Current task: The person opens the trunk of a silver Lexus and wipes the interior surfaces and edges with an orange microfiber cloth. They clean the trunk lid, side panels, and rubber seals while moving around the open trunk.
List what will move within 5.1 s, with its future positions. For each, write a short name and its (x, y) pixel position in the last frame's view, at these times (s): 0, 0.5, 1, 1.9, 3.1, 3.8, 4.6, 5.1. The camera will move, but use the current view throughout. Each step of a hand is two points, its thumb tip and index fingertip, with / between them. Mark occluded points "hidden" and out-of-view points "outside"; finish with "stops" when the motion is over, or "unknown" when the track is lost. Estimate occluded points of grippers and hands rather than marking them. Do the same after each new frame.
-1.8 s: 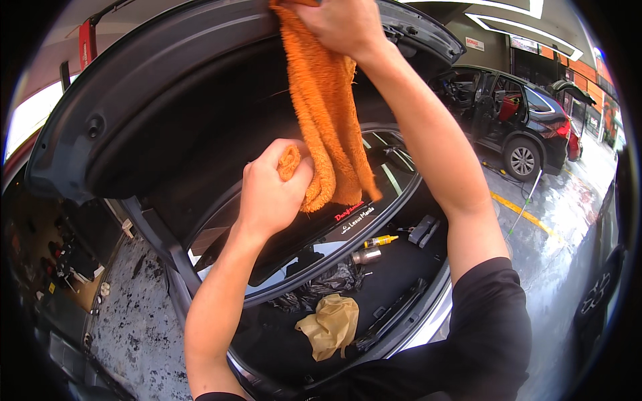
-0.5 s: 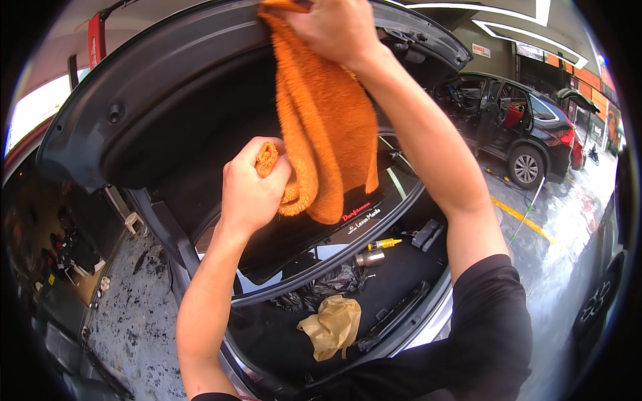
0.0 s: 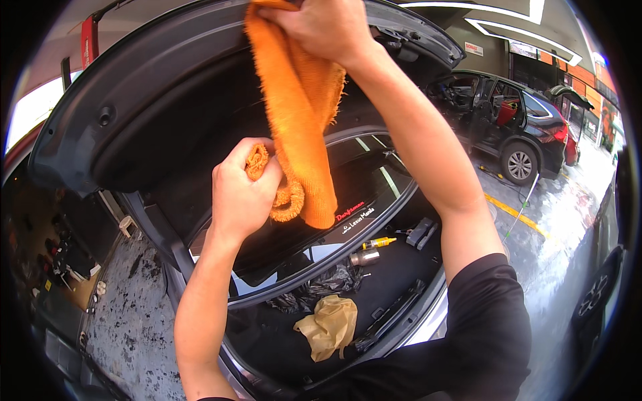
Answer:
orange microfiber cloth: (299, 120) (298, 145) (305, 170) (428, 303) (188, 144) (192, 152) (168, 168) (179, 155)
left hand: (272, 158)/(270, 150) (249, 164)/(245, 157) (235, 186)/(234, 183) (412, 288)/(415, 264) (190, 55)/(183, 39) (176, 38)/(164, 29) (175, 33)/(156, 26) (180, 39)/(167, 25)
right hand: (274, 4)/(295, 3) (282, 1)/(306, 4) (313, 56)/(322, 50) (428, 262)/(421, 269) (374, 271)/(374, 273) (418, 55)/(417, 42) outside/(375, 6) outside/(373, 1)

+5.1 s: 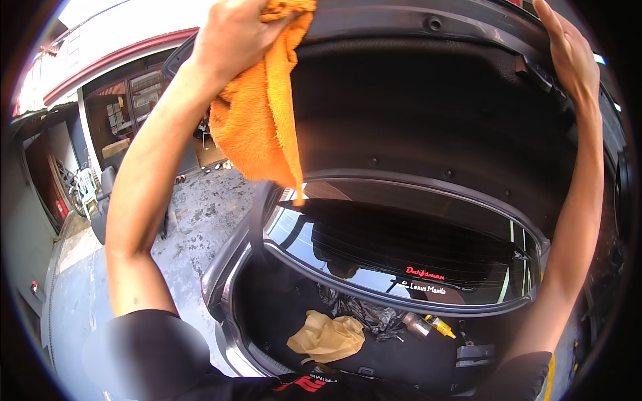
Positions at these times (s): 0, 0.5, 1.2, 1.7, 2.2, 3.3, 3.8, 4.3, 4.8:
orange microfiber cloth: (259, 110) (314, 97) (359, 118) (339, 118) (329, 122) (370, 105) (361, 110) (385, 112) (432, 115)
left hand: (286, 18)/(272, 5) outside (382, 7)/outside (381, 19)/(368, 6) (380, 24)/(364, 13) (430, 1)/outside outside (438, 2)/outside (494, 21)/outside
right hand: outside/(539, 27) outside/(529, 5) outside/(547, 40) outside/(543, 37) outside/(546, 39) outside/(543, 30) outside/(541, 29) unknown

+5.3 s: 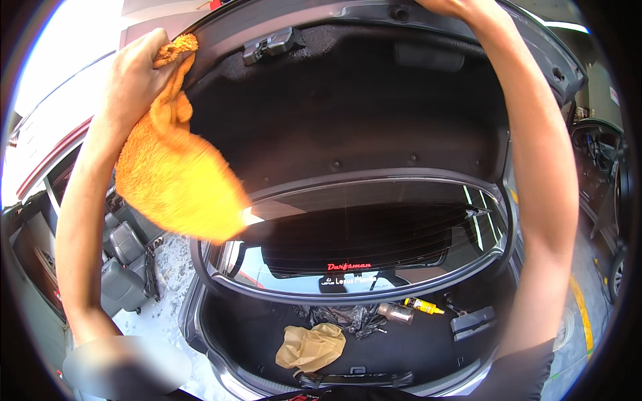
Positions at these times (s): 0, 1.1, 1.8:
orange microfiber cloth: (176, 160) (138, 193) outside
left hand: (185, 51)/(174, 38) (128, 120)/(117, 120) (366, 398)/(369, 384)

